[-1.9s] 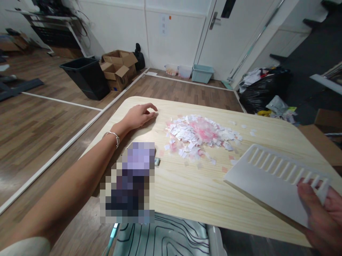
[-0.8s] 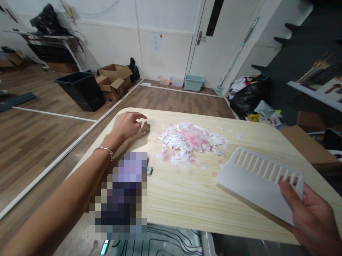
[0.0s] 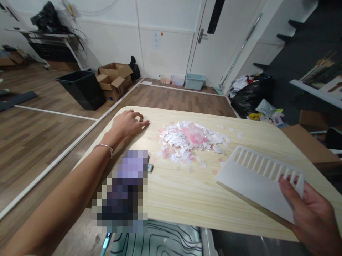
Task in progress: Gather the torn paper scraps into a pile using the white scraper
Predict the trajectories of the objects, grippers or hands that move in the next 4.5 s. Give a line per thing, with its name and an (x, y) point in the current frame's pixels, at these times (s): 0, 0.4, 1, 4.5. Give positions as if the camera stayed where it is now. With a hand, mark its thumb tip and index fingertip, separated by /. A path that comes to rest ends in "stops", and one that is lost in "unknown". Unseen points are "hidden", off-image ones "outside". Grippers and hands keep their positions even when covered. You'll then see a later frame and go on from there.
white slotted plastic scraper: (262, 179) (265, 179) (269, 180) (235, 212)
left hand: (147, 120)/(141, 121) (134, 115)/(135, 113) (128, 120)/(129, 122) (135, 116)/(121, 111)
right hand: (259, 180)/(273, 175) (262, 181)/(276, 175) (269, 170)/(280, 179) (250, 212)/(243, 212)

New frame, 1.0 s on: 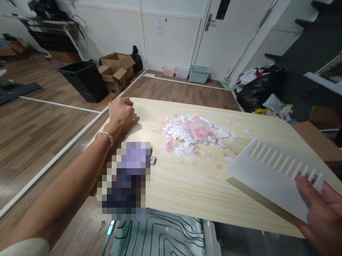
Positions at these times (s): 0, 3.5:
white slotted plastic scraper: (276, 176) (239, 206)
left hand: (130, 112)/(132, 114) (138, 108)/(123, 103)
right hand: (278, 166)/(289, 175) (257, 207)/(247, 206)

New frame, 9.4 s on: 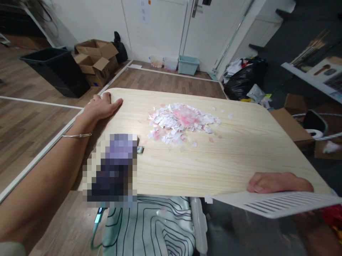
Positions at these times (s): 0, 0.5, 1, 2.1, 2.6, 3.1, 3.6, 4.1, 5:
white slotted plastic scraper: (275, 203) (265, 173) (241, 156) (240, 150) (243, 150) (250, 154) (250, 157) (250, 158) (251, 152)
smartphone with teal cable: (114, 168) (114, 168) (114, 168) hidden hidden outside outside outside outside
left hand: (122, 98)/(107, 96) (120, 99)/(110, 97) (118, 117)/(123, 124) unknown
right hand: (296, 201)/(255, 191) (254, 173)/(251, 180) (248, 150)/(247, 145) (246, 146)/(243, 142) (251, 145)/(250, 148) (247, 167)/(264, 157) (249, 167)/(265, 156) (249, 169)/(264, 157) (249, 150)/(253, 152)

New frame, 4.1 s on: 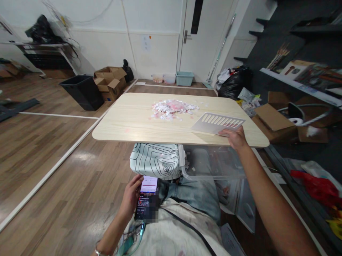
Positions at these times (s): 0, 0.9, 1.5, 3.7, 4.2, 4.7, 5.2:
white slotted plastic scraper: (217, 124) (218, 121) (206, 112) (196, 120) (196, 121) (197, 119) (198, 122)
right hand: (216, 130)/(226, 123) (216, 119)/(220, 122) (203, 113)/(206, 112) (195, 124)/(196, 122) (195, 124)/(197, 123) stops

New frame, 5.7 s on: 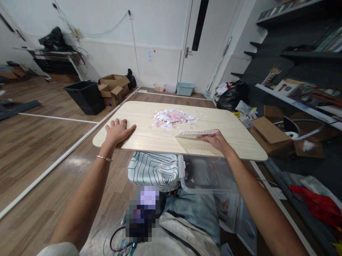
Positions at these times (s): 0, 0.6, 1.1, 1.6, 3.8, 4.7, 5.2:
white slotted plastic scraper: (197, 134) (199, 134) (199, 136) (200, 135) (208, 142) stops
right hand: (195, 135)/(194, 132) (196, 135)/(194, 131) (197, 134)/(197, 131) (199, 131)/(201, 131) (201, 132)/(203, 136) stops

